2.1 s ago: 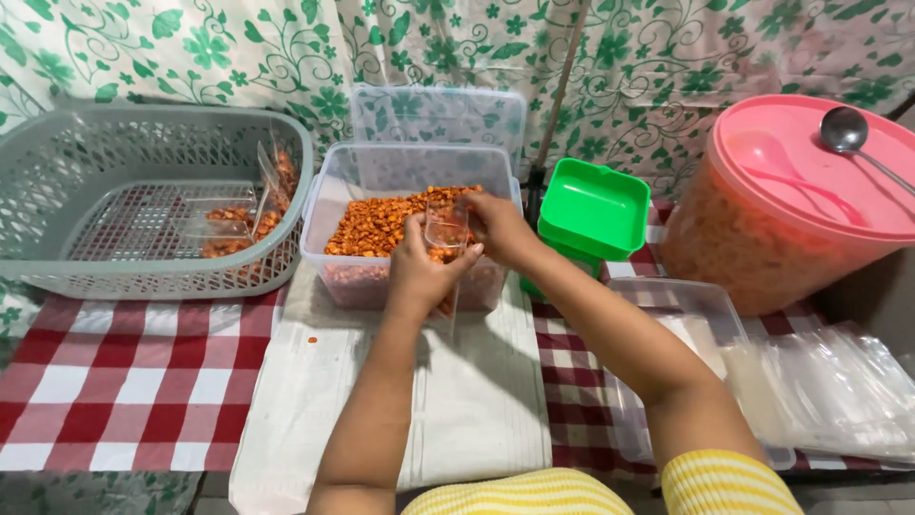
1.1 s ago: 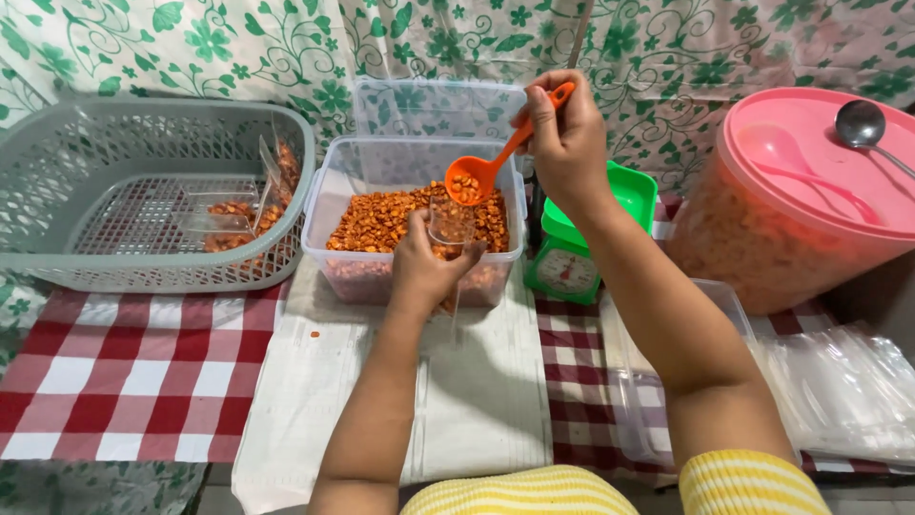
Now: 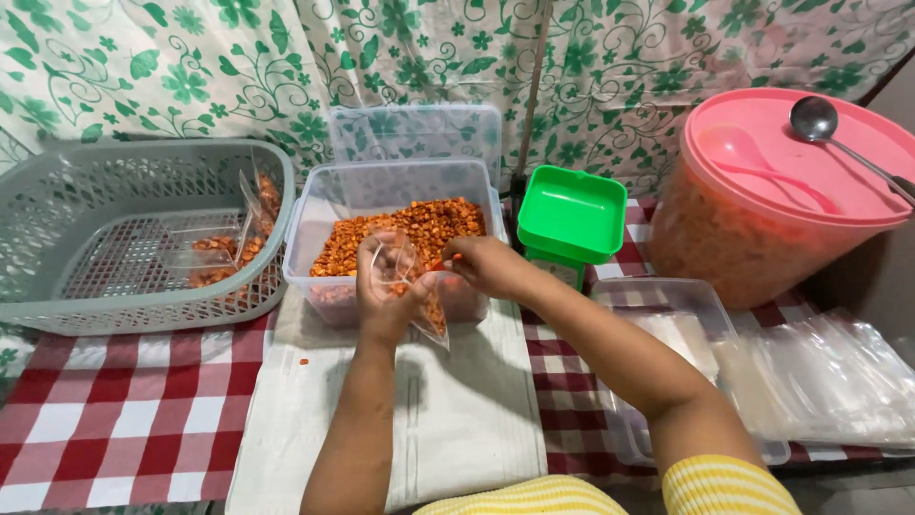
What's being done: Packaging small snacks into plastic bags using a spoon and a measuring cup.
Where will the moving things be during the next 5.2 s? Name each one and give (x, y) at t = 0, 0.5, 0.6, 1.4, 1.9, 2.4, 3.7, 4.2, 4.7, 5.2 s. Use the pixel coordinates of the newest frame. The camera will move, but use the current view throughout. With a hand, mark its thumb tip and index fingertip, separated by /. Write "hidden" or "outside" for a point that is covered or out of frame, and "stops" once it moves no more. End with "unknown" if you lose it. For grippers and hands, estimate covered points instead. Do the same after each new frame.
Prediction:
small clear plastic snack bag: (419, 293) (467, 345) (469, 353) (482, 346) (546, 320) (610, 154) (587, 198) (562, 198) (475, 383) (470, 360)
left hand: (431, 274)/(392, 238) (515, 371)/(457, 319) (514, 389)/(452, 320) (498, 367)/(489, 340) (525, 392)/(517, 347) (495, 391)/(493, 371) (472, 402)/(473, 385) (492, 369)/(478, 328) (517, 424)/(432, 335) (509, 377)/(448, 319)
right hand: (448, 266)/(446, 259) (483, 274)/(478, 232) (499, 289)/(493, 248) (497, 340)/(483, 312) (571, 294)/(553, 260) (656, 132)/(666, 103) (635, 194)/(642, 175) (597, 175)/(596, 147) (471, 367)/(450, 336) (469, 339)/(465, 307)

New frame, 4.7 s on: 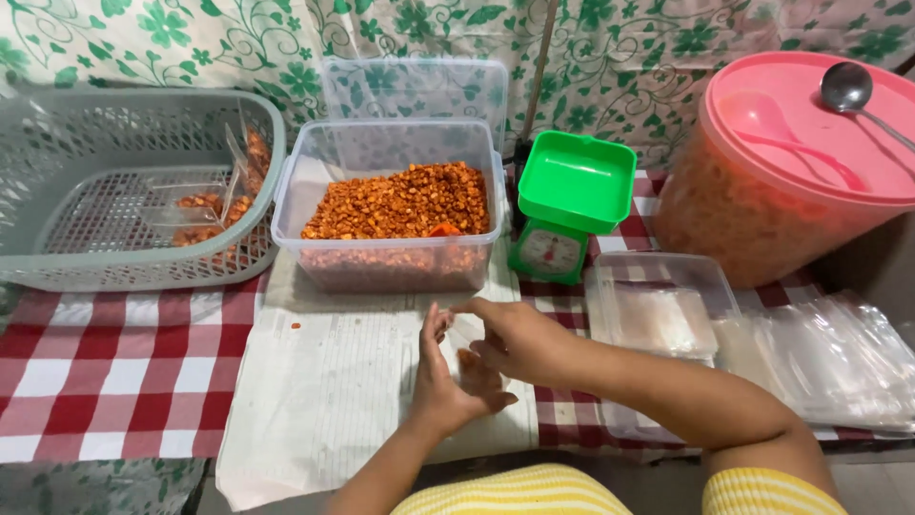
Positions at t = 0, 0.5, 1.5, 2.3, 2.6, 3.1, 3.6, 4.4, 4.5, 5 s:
orange plastic spoon: (445, 229) (445, 229) (445, 229) (441, 235) (447, 231) (443, 214) (444, 201) (428, 86) (407, 98) (392, 90)
small clear plastic snack bag: (475, 360) (470, 337) (467, 346) (467, 345) (467, 347) (468, 343) (458, 338) (406, 185) (396, 169) (395, 210)
left hand: (517, 403)/(431, 309) (510, 354)/(448, 293) (507, 373)/(461, 307) (499, 365)/(462, 306) (499, 366)/(465, 307) (504, 368)/(464, 305) (490, 354)/(452, 296) (442, 195)/(366, 155) (438, 171)/(378, 139) (408, 131)/(373, 110)
right hand: (471, 344)/(451, 311) (470, 316)/(467, 282) (474, 264)/(482, 190) (446, 251)/(448, 232) (450, 227)/(451, 219) (434, 188)/(444, 201) (457, 150)/(450, 164) (416, 4)/(425, 24) (380, 6)/(391, 23) (364, 153)/(349, 136)

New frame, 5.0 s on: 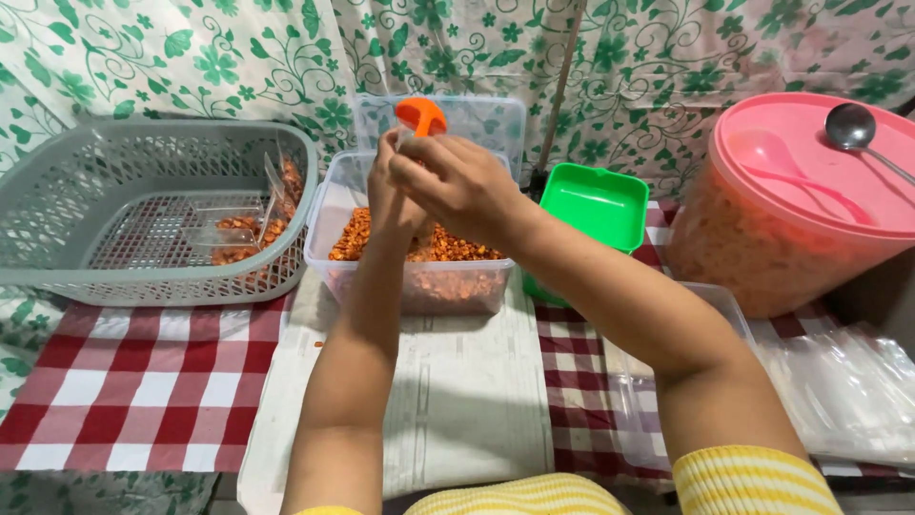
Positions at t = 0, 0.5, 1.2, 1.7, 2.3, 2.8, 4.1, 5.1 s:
orange plastic spoon: (423, 122) (453, 209) (473, 210) (517, 93) (425, 107) (468, 240) hidden (458, 250)
small clear plastic snack bag: (419, 229) (412, 241) (403, 242) (420, 204) (435, 218) (404, 172) (640, 198) (625, 197)
left hand: (434, 157)/(402, 138) (426, 187)/(407, 165) (435, 203)/(398, 163) (462, 170)/(415, 136) (439, 157)/(426, 135) (433, 143)/(390, 106) (648, 231)/(661, 168) (458, 320)/(453, 300)
right hand: (399, 175)/(386, 161) (455, 199)/(452, 196) (481, 162)/(478, 175) (557, 16)/(552, 27) (405, 148)/(401, 130) (465, 230)/(464, 232) (493, 277)/(495, 263) (472, 277)/(479, 223)

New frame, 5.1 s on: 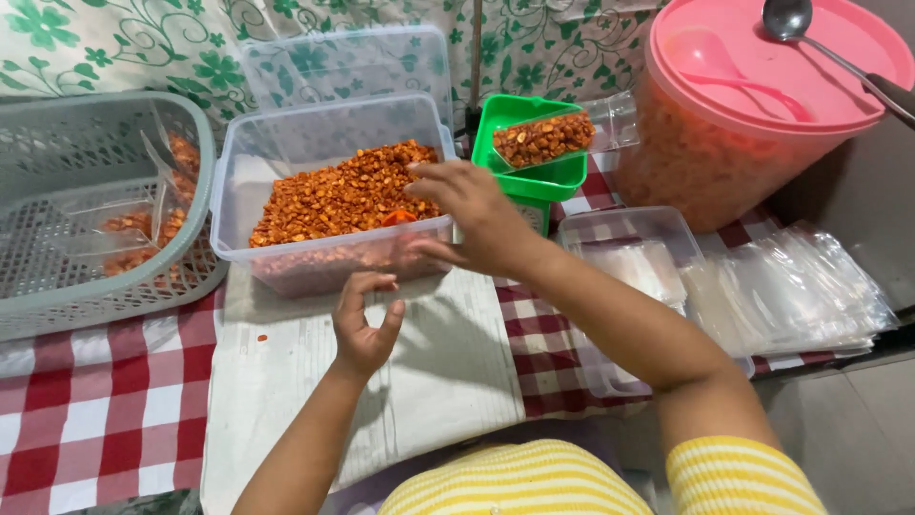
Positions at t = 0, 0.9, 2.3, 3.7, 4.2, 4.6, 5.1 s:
small clear plastic snack bag: (560, 136) (553, 139) (466, 322) stops
left hand: (400, 300)/(392, 278) (369, 328)/(364, 311) (450, 314)/(454, 309) (452, 312)/(457, 313) (452, 311)/(457, 306) (446, 314)/(453, 318) (442, 315)/(449, 318)
right hand: (407, 250)/(403, 189) (587, 125)/(622, 109) (466, 312)/(467, 304) (459, 315)/(464, 310) (459, 319)/(466, 310) (473, 315)/(481, 309) (490, 318)/(509, 313)

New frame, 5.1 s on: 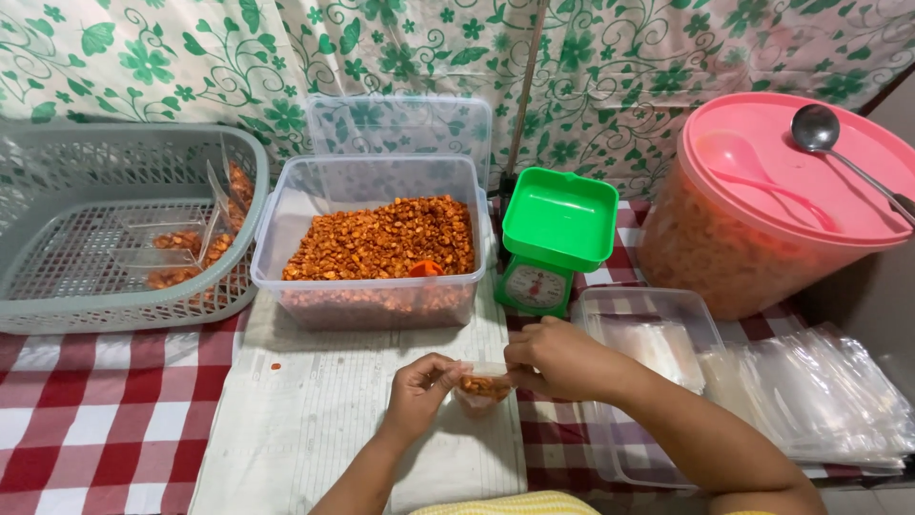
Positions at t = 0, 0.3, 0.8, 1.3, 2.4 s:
small clear plastic snack bag: (483, 386) (484, 390) (397, 401) (231, 350) (191, 224)
left hand: (461, 371)/(466, 374) (457, 373)/(464, 378) (376, 371)/(385, 380) (166, 395)/(206, 364) (192, 415)/(209, 400)
right hand: (508, 381)/(527, 379) (513, 385)/(534, 380) (431, 401)/(425, 377) (244, 321)/(260, 326) (173, 210)/(183, 199)

